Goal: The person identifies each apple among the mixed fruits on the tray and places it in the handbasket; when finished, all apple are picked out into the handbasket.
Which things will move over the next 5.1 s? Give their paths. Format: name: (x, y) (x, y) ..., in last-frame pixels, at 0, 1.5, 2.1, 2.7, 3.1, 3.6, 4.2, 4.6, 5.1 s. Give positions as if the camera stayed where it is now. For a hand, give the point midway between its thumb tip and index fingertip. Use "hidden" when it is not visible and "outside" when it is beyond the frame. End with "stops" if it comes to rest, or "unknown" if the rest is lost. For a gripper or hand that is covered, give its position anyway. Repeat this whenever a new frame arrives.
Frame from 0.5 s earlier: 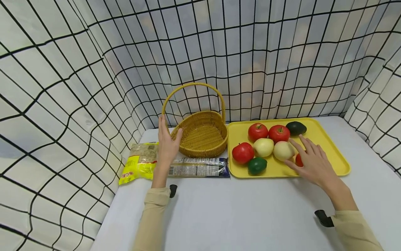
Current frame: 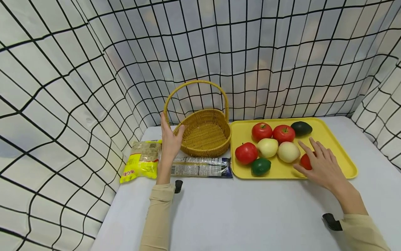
red apple: (307, 162) (304, 155) (294, 147) (255, 135) (226, 125) (195, 122) (190, 126) (189, 130) (189, 131)
right hand: (287, 154) (290, 153) (280, 145) (241, 133) (212, 125) (184, 122) (179, 126) stops

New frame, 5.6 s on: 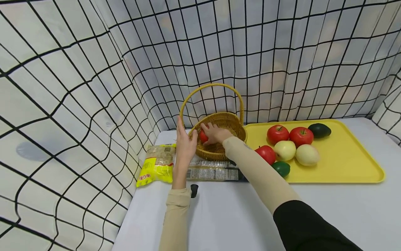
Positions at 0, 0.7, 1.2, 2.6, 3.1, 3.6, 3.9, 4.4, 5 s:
red apple: (266, 155) (266, 155) (266, 155) (266, 155) (268, 156) (268, 155) (269, 155) (270, 155) (283, 137)
right hand: (195, 134) (210, 131) (231, 131) (243, 150) (243, 154) (243, 157) (244, 156) (246, 157) (254, 139)

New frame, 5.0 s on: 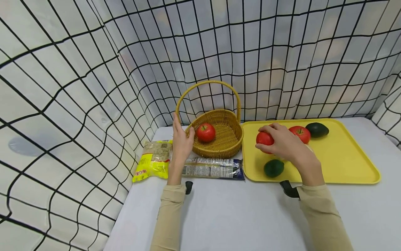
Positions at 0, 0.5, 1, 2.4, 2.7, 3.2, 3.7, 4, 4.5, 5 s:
red apple: (266, 140) (263, 133) (257, 133) (218, 121) (220, 124) (221, 126) (221, 126) (221, 126) (226, 127) (226, 127)
right hand: (249, 138) (247, 131) (242, 130) (205, 121) (207, 122) (208, 124) (209, 126) (210, 127) (213, 129) (229, 142)

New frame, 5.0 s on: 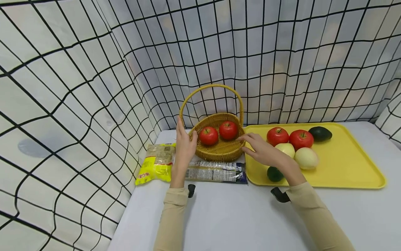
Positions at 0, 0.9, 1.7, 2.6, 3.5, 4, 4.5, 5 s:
red apple: (301, 139) (301, 139) (301, 139) (302, 139) (302, 139) (305, 137) (308, 132) (305, 125)
right hand: (232, 145) (276, 130) (287, 134) (292, 136) (290, 136) (293, 134) (295, 129) (294, 123)

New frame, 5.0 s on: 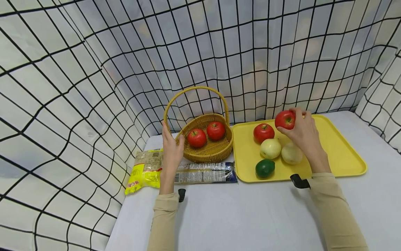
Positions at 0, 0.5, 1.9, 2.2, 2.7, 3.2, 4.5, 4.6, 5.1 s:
red apple: (285, 121) (281, 113) (215, 117) (200, 115) (193, 118) (192, 128) (196, 134) stops
right hand: (276, 118) (271, 113) (204, 118) (190, 114) (184, 116) (183, 125) (204, 142) (207, 143) (218, 138)

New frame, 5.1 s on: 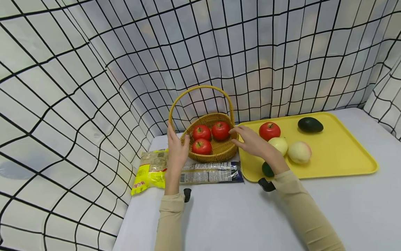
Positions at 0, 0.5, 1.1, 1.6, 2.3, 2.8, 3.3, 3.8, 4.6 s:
red apple: (269, 132) (269, 132) (269, 132) (269, 132) (264, 133) (265, 132) (265, 132) (264, 127) (256, 121)
right hand: (223, 138) (228, 136) (238, 119) (248, 118) (253, 130) (254, 130) (255, 130) (254, 126) (243, 121)

